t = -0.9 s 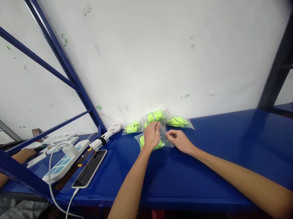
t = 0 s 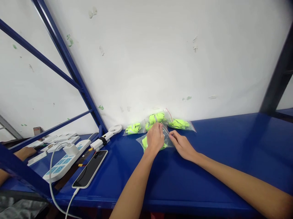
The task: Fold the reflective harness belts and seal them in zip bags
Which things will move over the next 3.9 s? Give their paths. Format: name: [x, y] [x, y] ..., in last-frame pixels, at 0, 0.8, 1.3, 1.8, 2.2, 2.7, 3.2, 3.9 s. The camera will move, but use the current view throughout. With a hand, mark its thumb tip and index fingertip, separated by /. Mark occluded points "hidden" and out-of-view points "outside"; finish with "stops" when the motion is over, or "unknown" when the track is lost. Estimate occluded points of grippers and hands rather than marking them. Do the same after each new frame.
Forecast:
clear zip bag with neon yellow harness belt: [155, 141] [158, 140] [157, 142] [158, 140] [158, 139] [158, 140] [157, 140] [161, 139]
left hand: [161, 126]/[163, 129] [166, 129]/[166, 129] [166, 130]/[165, 130] [164, 136]/[170, 137] [164, 137]/[167, 136] [170, 137]/[169, 140] [171, 141]/[169, 142] [153, 129]/[154, 130]
right hand: [170, 136]/[170, 139] [174, 135]/[173, 141] [172, 137]/[171, 142] [173, 137]/[171, 140] [172, 137]/[171, 141] [172, 138]/[171, 143] [172, 139]/[171, 143] [176, 140]/[177, 141]

